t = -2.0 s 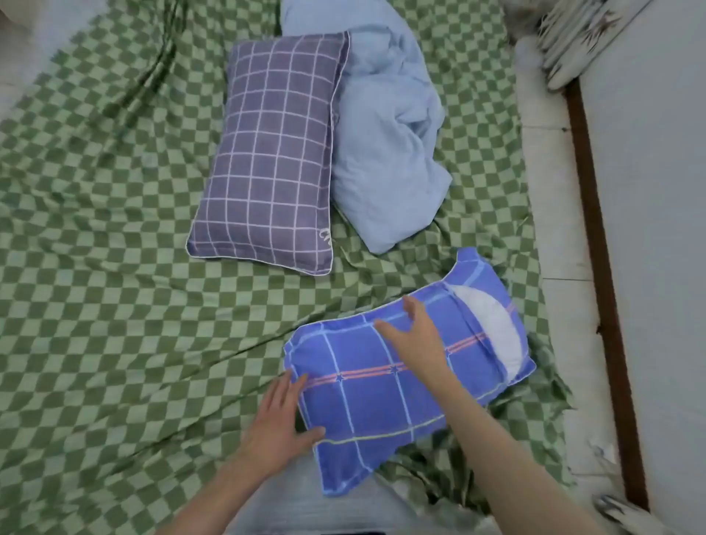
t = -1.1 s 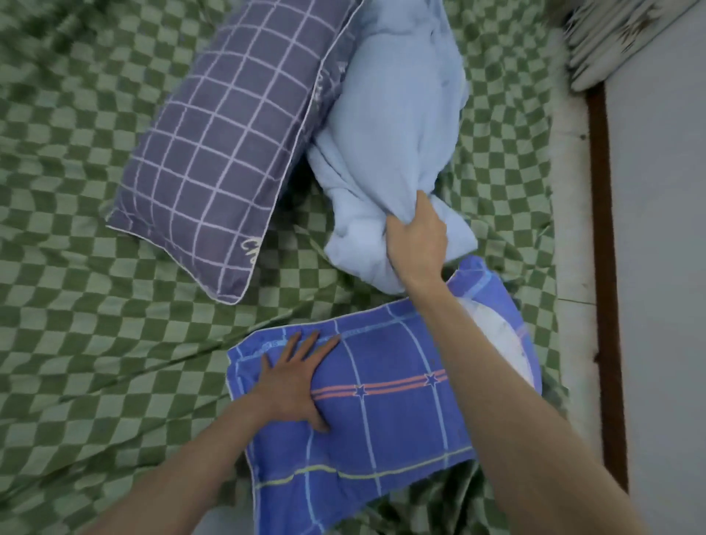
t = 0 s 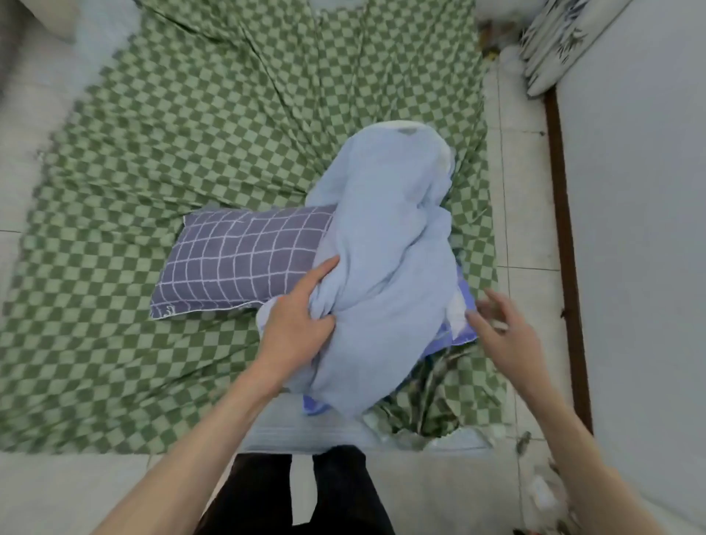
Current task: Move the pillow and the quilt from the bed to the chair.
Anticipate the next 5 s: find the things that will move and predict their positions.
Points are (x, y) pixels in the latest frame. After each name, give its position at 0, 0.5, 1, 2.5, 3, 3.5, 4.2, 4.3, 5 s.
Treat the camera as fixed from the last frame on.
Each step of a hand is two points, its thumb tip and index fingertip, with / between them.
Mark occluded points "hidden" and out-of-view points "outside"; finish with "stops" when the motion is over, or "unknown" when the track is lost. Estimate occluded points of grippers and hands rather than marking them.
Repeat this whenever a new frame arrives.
light blue quilt: (381, 270) (205, 379) (213, 414) hidden outside outside outside outside outside
left hand: (326, 319)/(338, 256) (83, 340)/(44, 290) (172, 369)/(177, 356) unknown
right hand: (465, 312)/(476, 291) (331, 295)/(338, 294) (255, 421)/(265, 375) outside outside outside outside outside outside

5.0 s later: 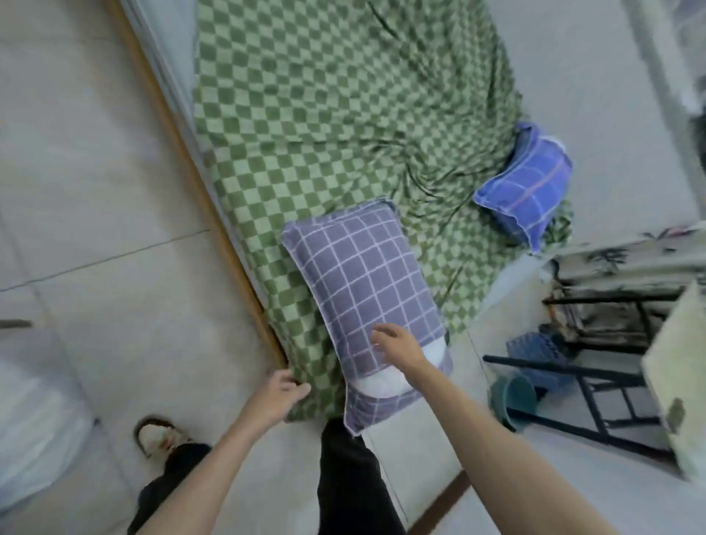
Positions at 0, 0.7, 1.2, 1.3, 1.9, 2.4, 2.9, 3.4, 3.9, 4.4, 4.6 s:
purple grid-pattern pillow: (366, 309) (511, 225) (504, 220) (493, 222) (398, 311) outside outside outside stops
blue plaid pillow: (529, 185) (558, 180) (535, 186) (538, 185) (484, 137) outside outside hidden hidden outside outside
left hand: (314, 385)/(295, 374) (476, 233)/(459, 224) (476, 240)/(457, 229) (467, 244)/(440, 232) (355, 311)/(304, 310) outside outside unknown
right hand: (373, 334)/(371, 330) (529, 214)/(531, 219) (521, 206)/(527, 216) (524, 206)/(527, 212) (483, 196)/(490, 197) outside/(27, 434) outside outside outside outside outside

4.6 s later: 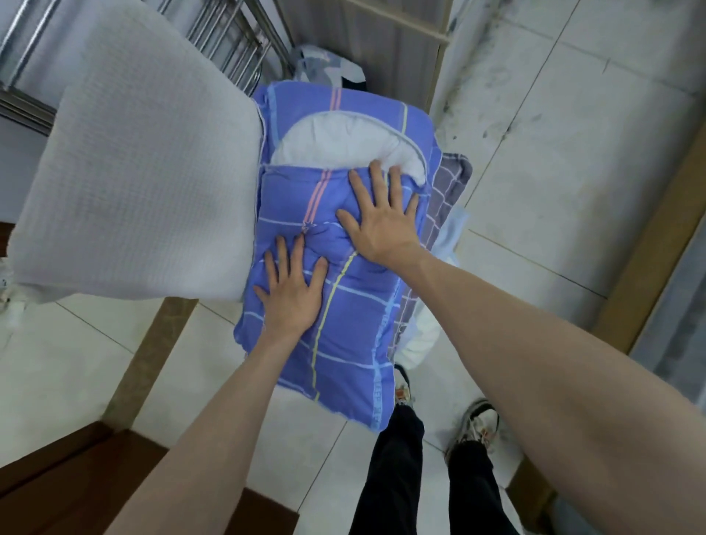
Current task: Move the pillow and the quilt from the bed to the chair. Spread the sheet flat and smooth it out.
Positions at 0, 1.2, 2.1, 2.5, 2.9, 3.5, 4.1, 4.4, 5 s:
blue plaid pillow: (336, 245) (522, 183) hidden hidden hidden hidden hidden hidden hidden
left hand: (322, 262)/(299, 237) outside/(698, 333) outside outside outside outside outside outside outside
right hand: (341, 215)/(357, 176) outside outside outside outside outside outside outside outside

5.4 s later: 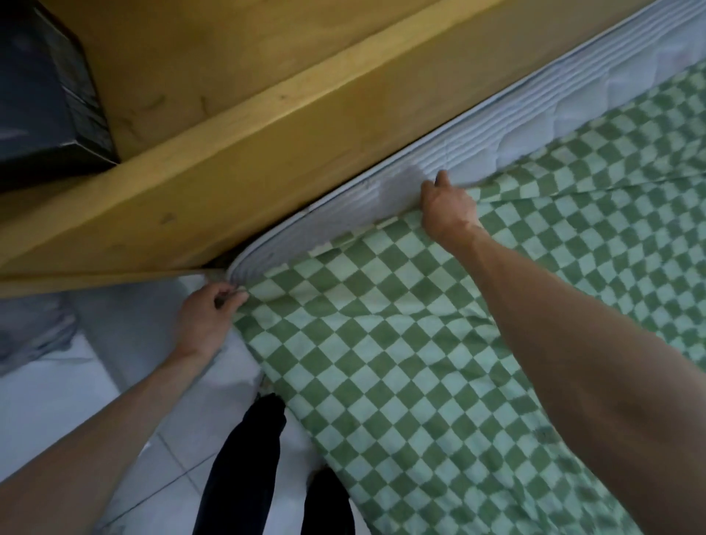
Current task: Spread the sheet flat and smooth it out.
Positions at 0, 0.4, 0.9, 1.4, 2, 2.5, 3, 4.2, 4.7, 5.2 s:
green checkered sheet: (518, 320) (477, 319) (451, 323) (482, 324) (456, 389) (440, 415) (433, 413) outside outside outside
left hand: (244, 290)/(236, 292) (223, 259)/(225, 275) (237, 297)/(243, 319) (249, 330)/(241, 347) (311, 421)/(302, 420) (285, 425)/(285, 438) (296, 426)/(297, 414) outside outside outside
right hand: (437, 205)/(432, 190) (428, 157)/(421, 154) (394, 163)/(398, 157) (461, 430)/(481, 435) outside/(381, 529) outside outside outside outside outside

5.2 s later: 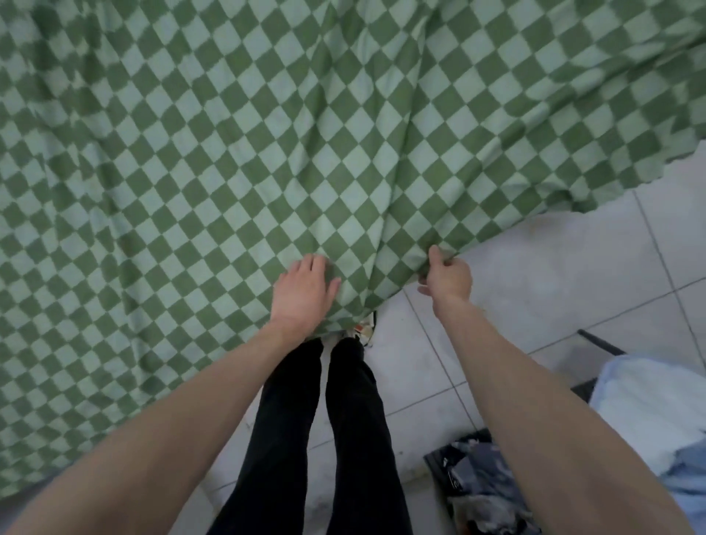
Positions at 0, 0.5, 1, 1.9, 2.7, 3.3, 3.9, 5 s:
green checkered sheet: (287, 154) (353, 84) outside outside (494, 3) outside (526, 6) outside
left hand: (338, 277)/(323, 268) (448, 193)/(441, 161) (587, 115)/(559, 101) (697, 48)/(656, 27) (661, 93)/(628, 152) (694, 125)/(689, 132) (650, 175)/(641, 173) outside/(687, 9)
right hand: (436, 247)/(430, 263) (562, 227)/(551, 239) (676, 103)/(665, 120) outside outside outside outside outside

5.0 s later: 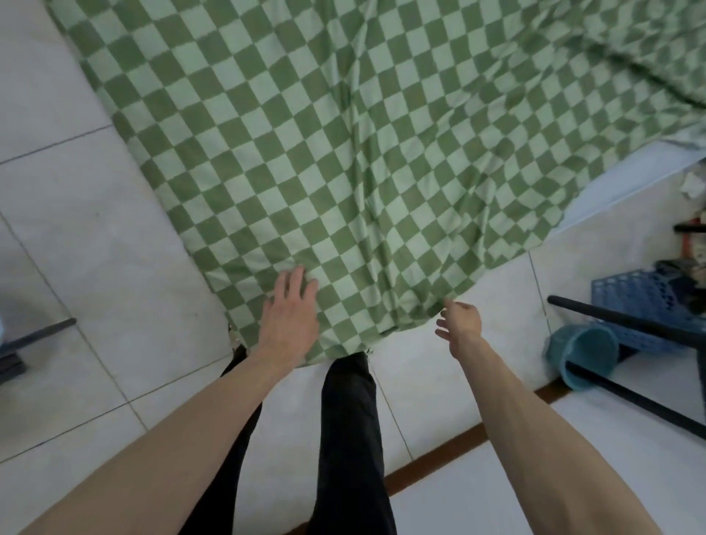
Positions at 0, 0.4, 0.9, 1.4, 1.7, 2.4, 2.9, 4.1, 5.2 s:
green checkered sheet: (364, 143) (413, 136) (451, 126) (464, 111) (438, 93) (480, 91) (584, 47) outside outside
left hand: (311, 312)/(313, 279) (391, 285)/(369, 257) (477, 248)/(454, 236) (514, 227)/(475, 234) (517, 236)/(509, 247) (561, 183)/(541, 189) (676, 130)/(648, 138) outside outside
right hand: (443, 300)/(442, 313) (520, 242)/(513, 241) (579, 219)/(575, 225) (595, 222)/(579, 237) (593, 219)/(584, 219) (622, 224)/(613, 234) (681, 158)/(665, 161) outside outside

